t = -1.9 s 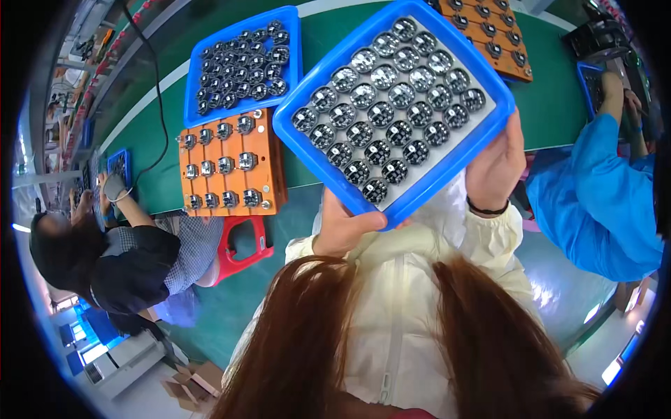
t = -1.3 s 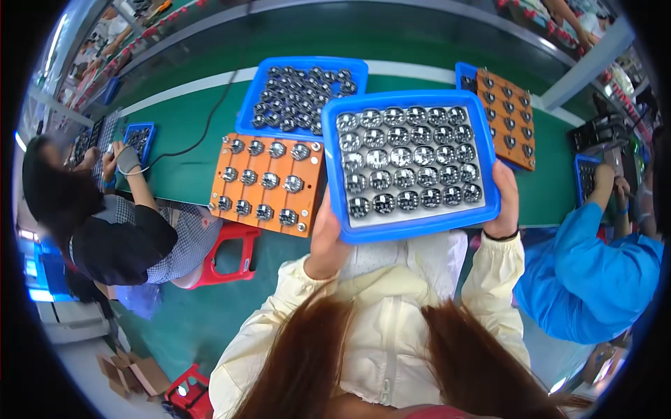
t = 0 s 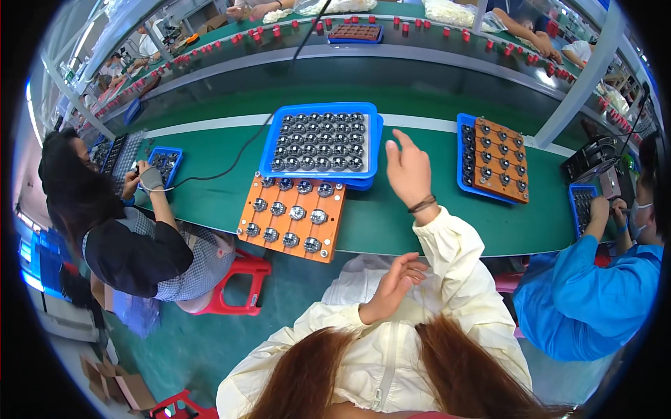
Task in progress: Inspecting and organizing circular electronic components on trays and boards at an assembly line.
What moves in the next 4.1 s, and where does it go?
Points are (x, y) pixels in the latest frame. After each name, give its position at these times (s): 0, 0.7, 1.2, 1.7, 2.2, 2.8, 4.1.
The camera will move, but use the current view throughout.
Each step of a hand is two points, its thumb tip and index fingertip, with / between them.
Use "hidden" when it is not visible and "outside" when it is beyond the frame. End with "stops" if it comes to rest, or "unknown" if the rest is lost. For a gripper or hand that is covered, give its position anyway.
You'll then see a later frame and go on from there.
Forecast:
orange board with twelve round components: (501, 159) (501, 159) (501, 159) (501, 159) (506, 163) (511, 176) (456, 207)
left hand: (410, 278)/(416, 254) (455, 241)/(457, 231) (471, 231)/(471, 225) (454, 234)/(459, 226) (447, 234)/(452, 228) (445, 231)/(452, 224) (387, 200)/(418, 195)
right hand: (392, 145)/(398, 134) (545, 196)/(553, 189) (545, 175)/(543, 175) (525, 170)/(517, 174) (523, 171)/(519, 184) (531, 176)/(519, 176) (530, 218)/(493, 199)

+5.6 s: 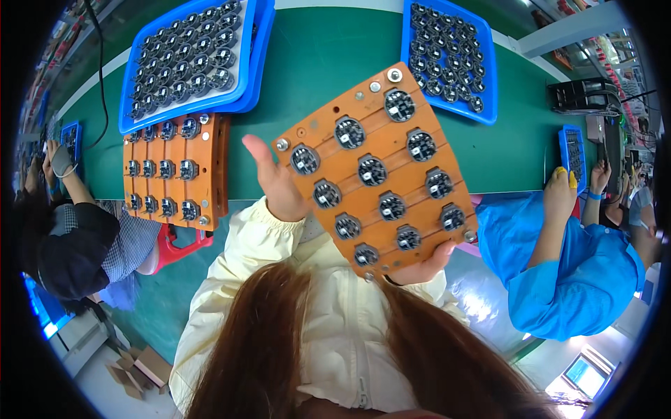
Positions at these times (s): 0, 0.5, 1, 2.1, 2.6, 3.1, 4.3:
orange board with twelve round components: (377, 176) (362, 171) (362, 173) (361, 163) (364, 160) (365, 161) (365, 151)
left hand: (247, 135)/(329, 115) (241, 133)/(326, 110) (244, 136)/(319, 114) (242, 135)/(313, 110) (244, 131)/(308, 109) (246, 128)/(314, 106) (248, 118)/(312, 96)

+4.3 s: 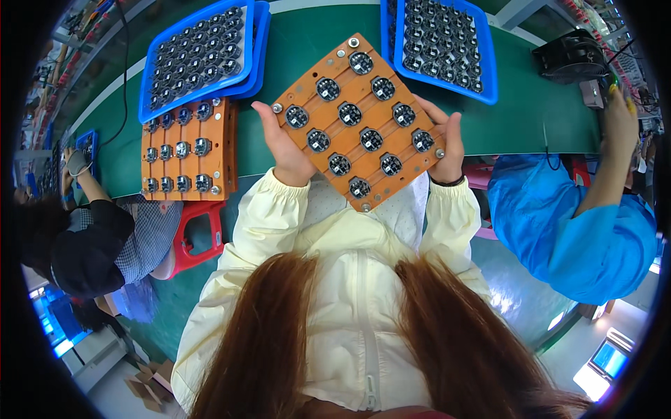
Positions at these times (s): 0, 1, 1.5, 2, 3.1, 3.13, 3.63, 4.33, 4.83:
left hand: (252, 105)/(307, 84) (255, 99)/(311, 76) (256, 102)/(311, 80) (256, 111)/(313, 91) (253, 111)/(311, 81) (254, 110)/(311, 81) (256, 107)/(319, 84) stops

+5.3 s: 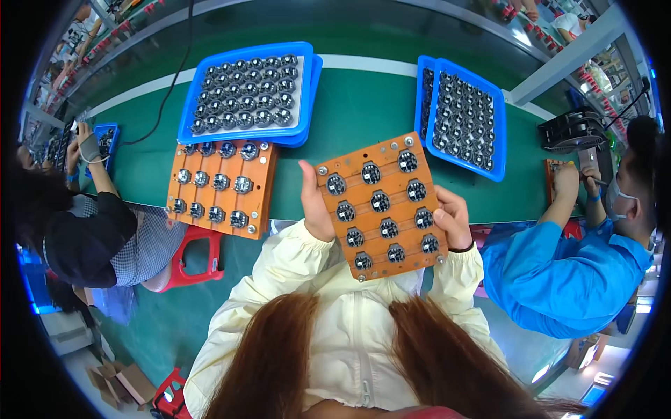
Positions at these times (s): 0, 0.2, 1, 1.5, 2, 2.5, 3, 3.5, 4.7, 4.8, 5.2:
orange board with twelve round components: (383, 207) (375, 214) (265, 229) (212, 204) (210, 201) (214, 187) (213, 184) (201, 168) (201, 156) stops
stack of orange component boards: (221, 184) (221, 184) (221, 184) hidden hidden hidden (221, 189) (213, 173) (232, 168) stops
blue tray of round components with white liner: (465, 119) (465, 119) (465, 119) (465, 119) (465, 119) (465, 119) (465, 119) (465, 119) (455, 118) (451, 119) (429, 146)
left hand: (299, 161)/(359, 152) (288, 174)/(356, 157) (216, 286)/(212, 231) (150, 235)/(173, 204) (155, 229)/(178, 225) (159, 218)/(166, 198) (168, 220)/(170, 191) (157, 201)/(163, 174) (378, 233)/(375, 197) (393, 209)/(394, 182) (405, 195)/(402, 171)
right hand: (437, 212)/(417, 189) (430, 222)/(412, 194) (305, 297)/(311, 226) (286, 222)/(279, 197) (265, 218)/(276, 215) (269, 200)/(291, 169) (264, 192)/(272, 158) (245, 173)/(256, 145) (494, 147)/(490, 156) (487, 154)/(483, 166) (428, 195)/(422, 192)

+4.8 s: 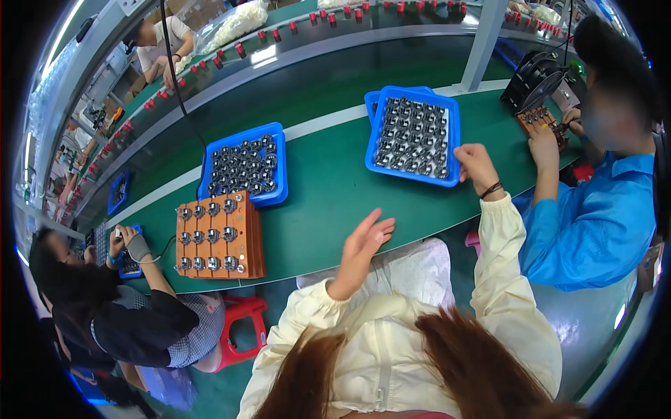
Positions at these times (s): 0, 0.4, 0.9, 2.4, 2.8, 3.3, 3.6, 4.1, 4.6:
blue tray of round components with white liner: (413, 136) (398, 169) (364, 205) (358, 222) stops
left hand: (380, 233)/(378, 211) (385, 217)/(379, 199) (283, 213)/(309, 198) (279, 200)/(321, 181) (289, 195)/(322, 185) stops
right hand: (453, 151)/(454, 162) (408, 210)/(404, 210) (463, 229)/(423, 208) (406, 196)/(387, 184) stops

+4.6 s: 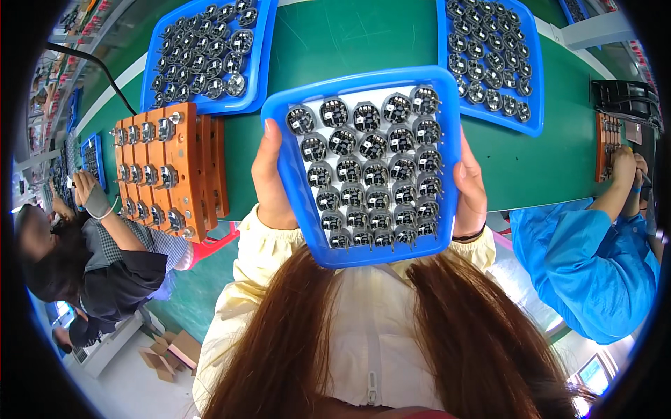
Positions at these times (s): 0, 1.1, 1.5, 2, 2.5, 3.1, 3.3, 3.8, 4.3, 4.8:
left hand: (266, 114)/(323, 91) (260, 115)/(322, 90) (253, 117)/(329, 89) stops
right hand: (460, 158)/(439, 115) (467, 154)/(437, 114) (465, 162)/(462, 123) (430, 168)/(439, 144) (427, 164)/(434, 144) (426, 161)/(431, 147) (442, 161)/(434, 149) (443, 162)/(438, 147) (441, 169)/(439, 157) (447, 168)/(445, 160)

